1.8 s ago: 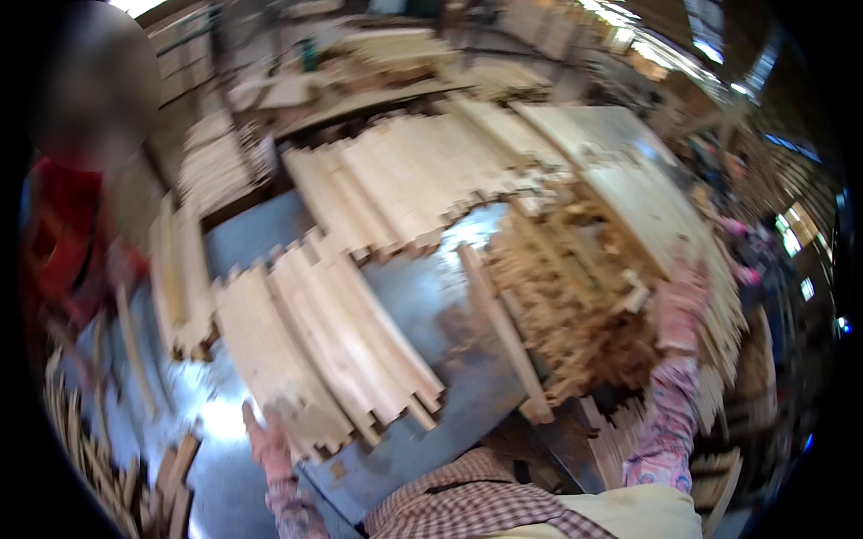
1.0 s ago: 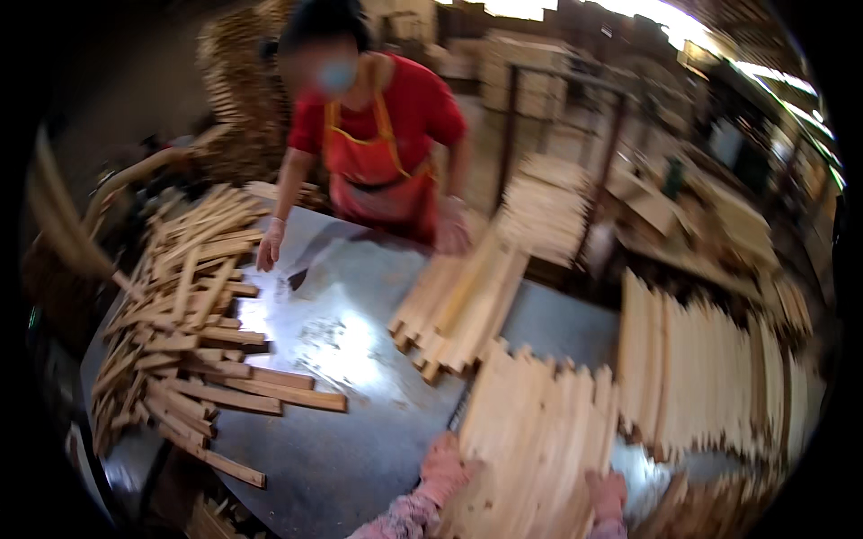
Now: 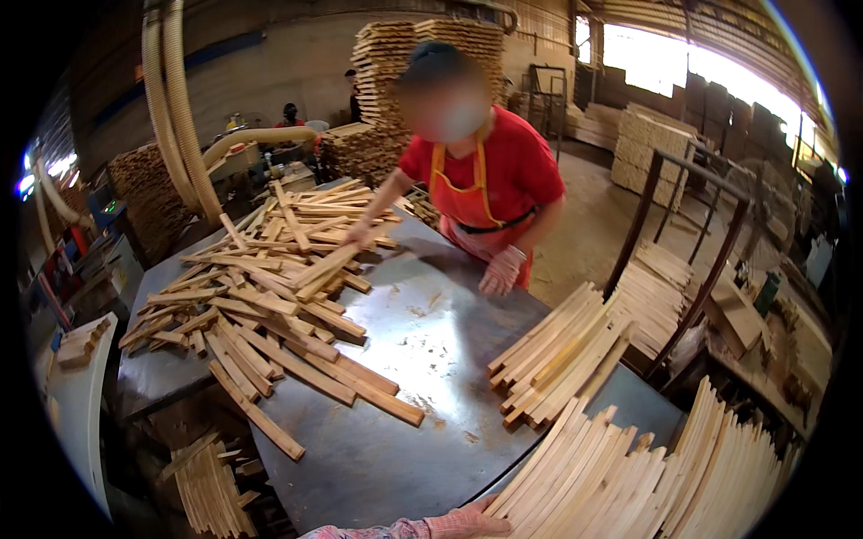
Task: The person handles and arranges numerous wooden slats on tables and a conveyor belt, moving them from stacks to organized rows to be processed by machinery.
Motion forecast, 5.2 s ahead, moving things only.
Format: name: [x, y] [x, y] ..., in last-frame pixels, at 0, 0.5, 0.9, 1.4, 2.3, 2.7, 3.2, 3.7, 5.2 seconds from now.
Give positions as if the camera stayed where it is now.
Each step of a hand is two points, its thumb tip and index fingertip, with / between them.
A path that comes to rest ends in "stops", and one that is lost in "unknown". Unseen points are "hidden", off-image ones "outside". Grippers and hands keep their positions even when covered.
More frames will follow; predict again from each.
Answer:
wide bundle of pale wooden slats: [587, 485] [596, 466] [272, 529] [93, 469] hidden [90, 464] hidden [90, 466] hidden
left hand: [509, 530]/[511, 507] outside/[409, 491] unknown
right hand: outside outside outside [153, 508]/[173, 498] [95, 446]/[97, 433] [81, 448]/[93, 449] unknown

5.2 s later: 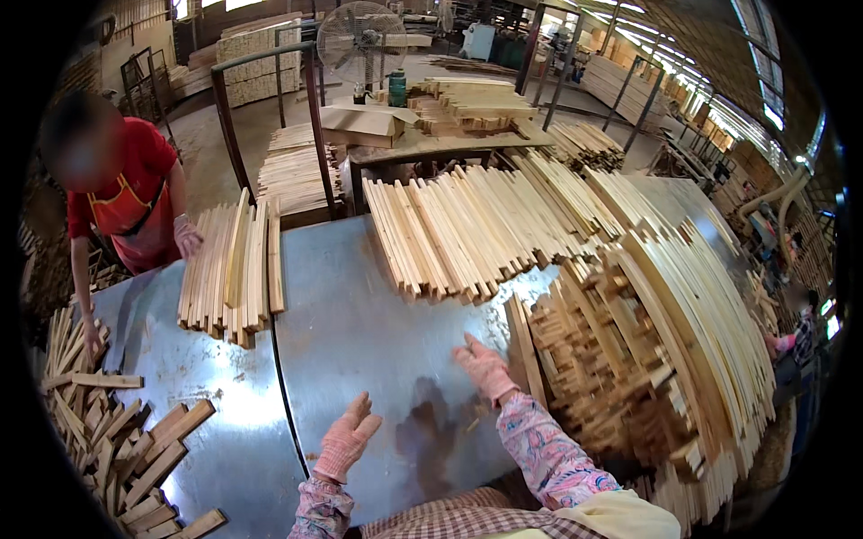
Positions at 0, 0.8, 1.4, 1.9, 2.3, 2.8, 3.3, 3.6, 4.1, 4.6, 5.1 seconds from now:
wide bundle of pale wooden slats: [421, 237] [417, 230] [422, 229] [412, 232] [423, 229] [417, 231] [407, 243] [403, 280] [352, 318] [288, 361] [271, 383]
left hand: [378, 419]/[361, 396] [388, 275]/[368, 270] [402, 279]/[382, 268] [381, 283]/[360, 271] [415, 286]/[391, 271] [385, 270]/[371, 271] [377, 258]/[361, 250] [383, 321]/[366, 317] [362, 405]/[330, 384] [310, 495]/[260, 445] [313, 524]/[255, 470]
right hand: [453, 353]/[467, 339] [444, 292]/[449, 263] [447, 287]/[448, 259] [441, 281]/[439, 253] [456, 271]/[456, 254] [466, 275]/[484, 274] [441, 251]/[455, 256] [454, 285]/[461, 289] [442, 336]/[437, 343] [426, 388]/[421, 381] [430, 405]/[422, 396]

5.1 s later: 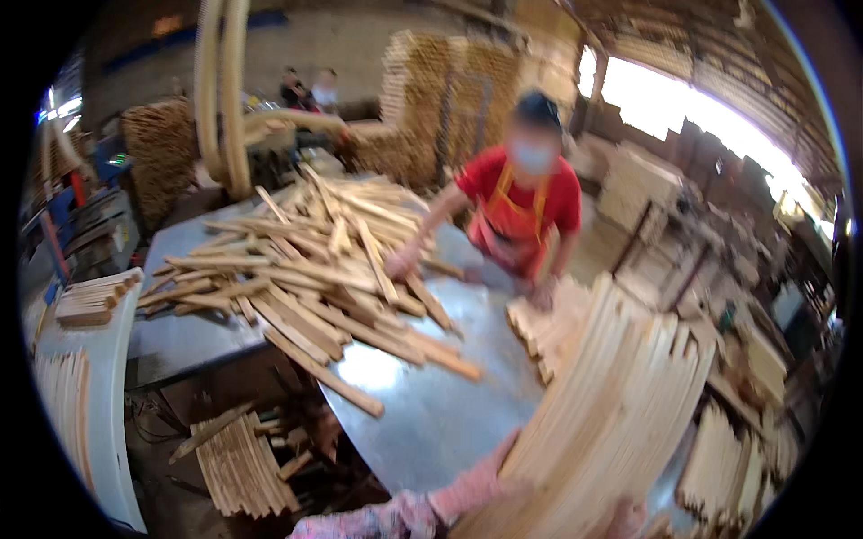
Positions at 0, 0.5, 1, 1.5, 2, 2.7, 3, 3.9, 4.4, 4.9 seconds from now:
wide bundle of pale wooden slats: [607, 418] [516, 434] [389, 466] [149, 480] [84, 454] [102, 453] [104, 451] [105, 462] [99, 457] [110, 451]
narrow bunch of pale wooden slats: hidden hidden hidden hidden hidden [81, 411] [89, 432] [82, 423] hidden hidden
left hand: [531, 492]/[521, 440] [461, 528]/[417, 469] outside/[294, 498] [129, 514]/[106, 464] unknown
right hand: [625, 504]/[619, 501] [562, 494]/[559, 480] [478, 504]/[474, 489] [219, 508]/[230, 498] [102, 456]/[131, 476] [105, 463]/[133, 448] [107, 464]/[136, 452] [113, 466]/[133, 456] [108, 470]/[131, 461] [123, 463]/[140, 460]

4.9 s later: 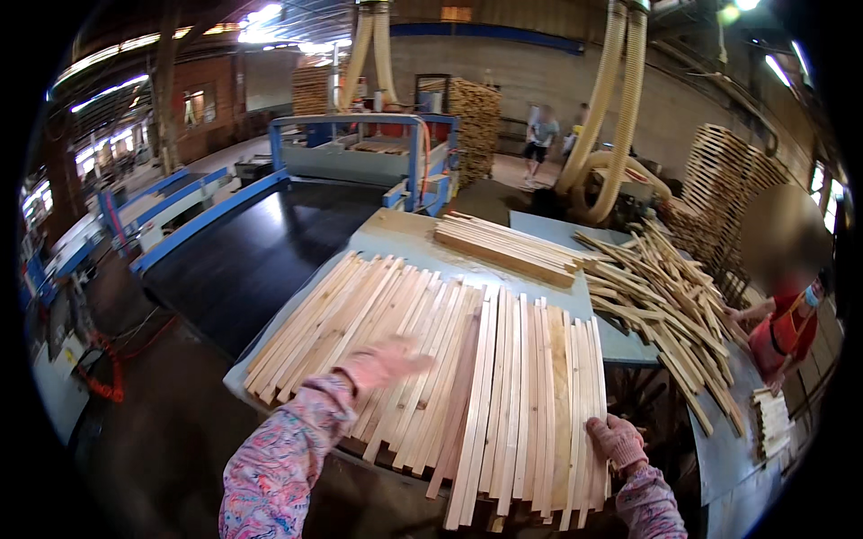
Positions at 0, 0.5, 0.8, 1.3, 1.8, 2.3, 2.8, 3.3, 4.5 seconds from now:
wide bundle of pale wooden slats: [421, 367] [417, 368] [418, 373] [423, 368] [434, 375] [439, 368] [343, 325] [257, 278] [258, 276]
row of pinkish wooden slats: [337, 326] [347, 334] [345, 335] [342, 330] [340, 332] [333, 325] [264, 281] [211, 246] [210, 243]
wide bundle of pale wooden slats: [533, 404] [537, 397] [541, 399] [535, 402] [541, 401] [526, 388] [386, 334] [272, 284] [274, 275]
narrow bunch of pale wooden slats: [299, 323] [316, 313] [314, 312] [307, 309] [304, 313] [296, 302] [236, 261] [191, 235] [191, 232]
left hand: [421, 362]/[404, 343] [305, 329]/[282, 323] [308, 331]/[292, 319] [313, 333]/[301, 317] [314, 335]/[298, 321] [310, 327]/[297, 313] [247, 282]/[246, 279] [194, 262]/[192, 252] [235, 266]/[233, 255]
right hand: [594, 422]/[601, 421] [590, 416]/[599, 419] [592, 414]/[606, 421] [600, 409]/[612, 423] [610, 413]/[615, 421] [609, 415]/[618, 434] [462, 359]/[478, 379] [301, 295]/[313, 309] [246, 260]/[270, 270]

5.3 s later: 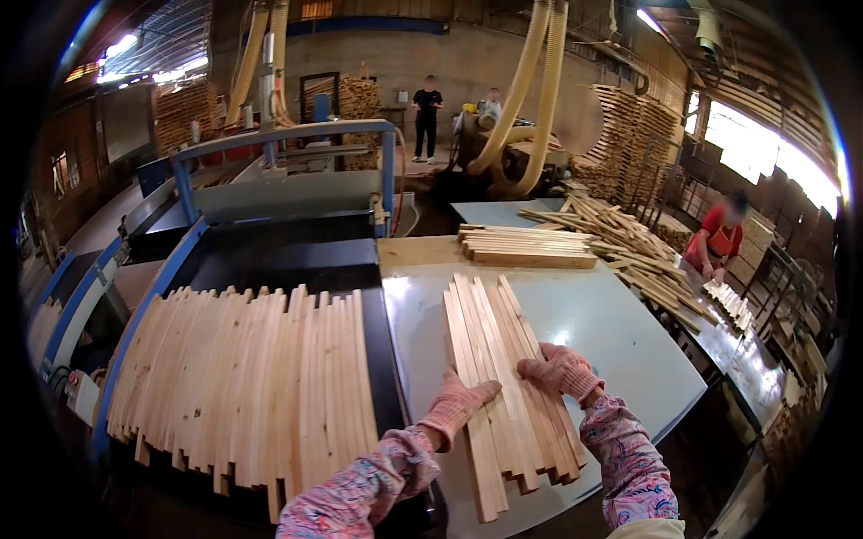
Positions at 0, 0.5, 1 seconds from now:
few thin wooden slats: [472, 398] [461, 401] [380, 390]
left hand: [495, 391]/[454, 368] [479, 388]/[460, 370] [406, 490]/[386, 446]
right hand: [518, 366]/[530, 362] [456, 372]/[479, 348] [369, 378]/[380, 362]

